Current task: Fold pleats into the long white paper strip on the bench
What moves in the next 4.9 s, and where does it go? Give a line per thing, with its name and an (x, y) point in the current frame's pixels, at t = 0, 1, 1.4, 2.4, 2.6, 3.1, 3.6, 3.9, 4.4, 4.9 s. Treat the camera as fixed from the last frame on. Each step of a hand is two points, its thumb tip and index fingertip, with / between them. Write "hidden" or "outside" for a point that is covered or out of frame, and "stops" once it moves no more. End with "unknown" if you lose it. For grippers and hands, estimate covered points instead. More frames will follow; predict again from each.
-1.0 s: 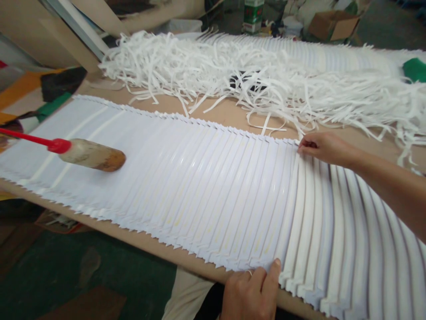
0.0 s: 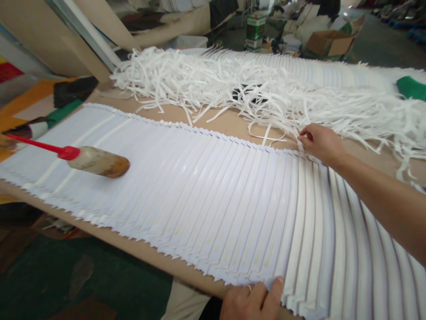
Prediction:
thin white strip: (298, 138) outside outside (343, 312) (330, 308) (282, 262) (279, 253) (278, 249) (280, 222) (277, 220)
left hand: (271, 289)/(276, 280) outside (289, 319)/outside outside (286, 319)/outside (261, 303)/(264, 306) (262, 296)/(270, 274) (261, 292)/(269, 267) (258, 295)/(267, 268) (257, 294)/(267, 268)
right hand: (299, 139)/(299, 137) outside (328, 295)/(308, 269) outside (305, 311)/(307, 313) (280, 255)/(286, 258) (277, 248)/(283, 249) (277, 246)/(283, 248) (290, 197)/(292, 199) (286, 197)/(288, 200)

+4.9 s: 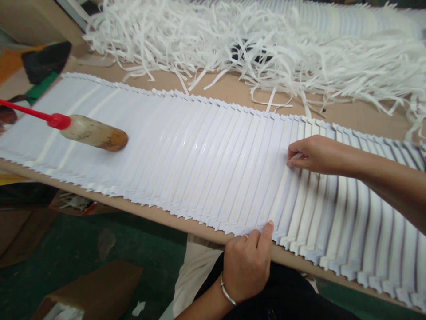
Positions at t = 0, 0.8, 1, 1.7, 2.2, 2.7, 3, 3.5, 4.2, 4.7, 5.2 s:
thin white strip: (282, 180) (284, 170) (284, 172) (284, 177) stops
thin white strip: hidden hidden hidden (274, 102) (305, 115) (329, 205) (321, 244) (283, 213) (286, 202) (279, 176) (274, 178)
left hand: (262, 242)/(271, 222) (259, 240)/(269, 224) (258, 239)/(267, 225) (257, 236)/(267, 226) (266, 246)/(277, 235) (314, 250)/(309, 261) (289, 255)/(289, 270) (261, 252)/(265, 260) (259, 240)/(264, 221) (255, 239)/(262, 221) (254, 239)/(261, 222)
right hand: (290, 162)/(291, 165) (298, 125)/(300, 128) (297, 125)/(299, 127) (287, 110)/(286, 110) (320, 124)/(319, 127) (327, 259)/(309, 248) (302, 252)/(303, 256) (272, 213)/(278, 218) (270, 206)/(279, 210) (283, 157)/(291, 158) (281, 158)/(284, 159)

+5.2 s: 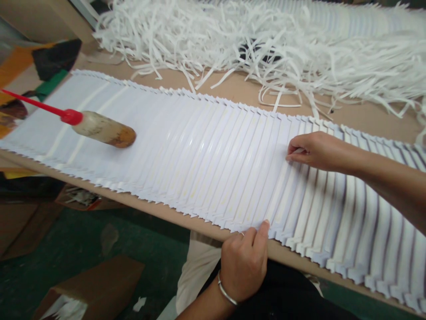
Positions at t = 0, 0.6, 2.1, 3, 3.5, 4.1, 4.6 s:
thin white strip: hidden hidden hidden (330, 192) (282, 197) (281, 200) (283, 180)
left hand: (260, 238)/(267, 222) (259, 238)/(267, 222) (264, 245)/(278, 235) (297, 264)/(295, 273) (259, 246)/(256, 263) (253, 242)/(259, 223) (250, 241)/(257, 224)
right hand: (288, 158)/(291, 159) (298, 128)/(301, 128) unknown

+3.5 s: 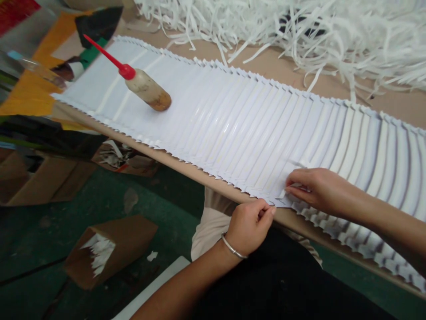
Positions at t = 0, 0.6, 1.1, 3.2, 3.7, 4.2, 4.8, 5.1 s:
thin white strip: (298, 178) (296, 181) (302, 162) (294, 158) (286, 165) hidden hidden hidden
thin white strip: hidden hidden hidden hidden (309, 85) (360, 110) (346, 198) (366, 205)
left hand: (274, 210)/(270, 222) (268, 207)/(276, 193) (265, 206)/(274, 194) (258, 203)/(271, 193) unknown
right hand: (288, 189)/(292, 195) (284, 182)/(290, 186) (321, 133)/(324, 137) (321, 100)/(319, 103) (313, 91)/(312, 95) (360, 125)/(361, 129) (348, 203)/(343, 205) (411, 187)/(399, 187)

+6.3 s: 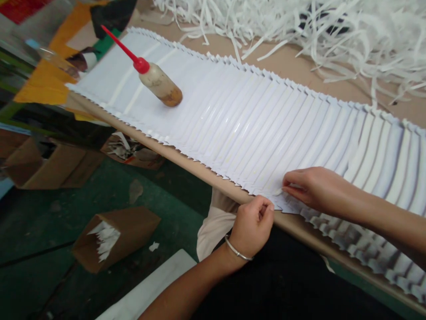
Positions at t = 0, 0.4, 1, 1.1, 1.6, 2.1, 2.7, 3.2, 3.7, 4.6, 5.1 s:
thin white strip: (293, 186) (291, 184) (330, 159) (319, 155) (300, 155) (299, 153) (299, 151) (298, 153) (298, 151) (298, 151) hidden
thin white strip: hidden hidden (339, 171) (339, 171) (339, 171) (339, 171) (339, 171) (339, 171) (350, 166) (304, 201) (289, 178)
left hand: (272, 207)/(274, 214) (269, 209)/(275, 202) (266, 208)/(275, 195) (265, 208)/(275, 195) (264, 208)/(275, 196) (262, 208)/(274, 196) (262, 205)/(274, 194) (261, 206)/(273, 195) (262, 206)/(270, 197) (279, 206)/(280, 213) (261, 206)/(264, 211)

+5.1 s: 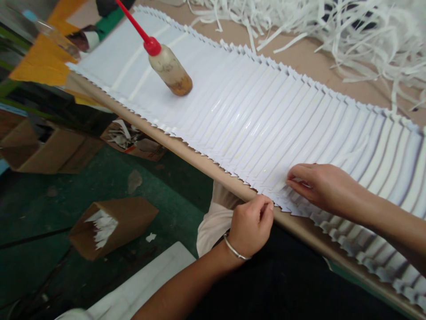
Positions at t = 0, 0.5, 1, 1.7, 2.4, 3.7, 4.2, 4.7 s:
thin white strip: (306, 180) (305, 173) (309, 149) (304, 147) (308, 143) (306, 152) hidden hidden
thin white strip: hidden hidden hidden hidden hidden (361, 71) (397, 197) (333, 191)
left hand: (269, 206)/(272, 211) (269, 204)/(276, 191) (266, 204)/(275, 191) (267, 203)/(276, 191) (263, 202)/(275, 190) (265, 204)/(277, 200) (347, 200)/(349, 206) (288, 209)/(289, 217)
right hand: (288, 182)/(294, 187) (291, 178)/(300, 185) (331, 125)/(334, 129) (322, 124)/(325, 126) (330, 106)/(332, 109) (361, 74)/(354, 80) unknown

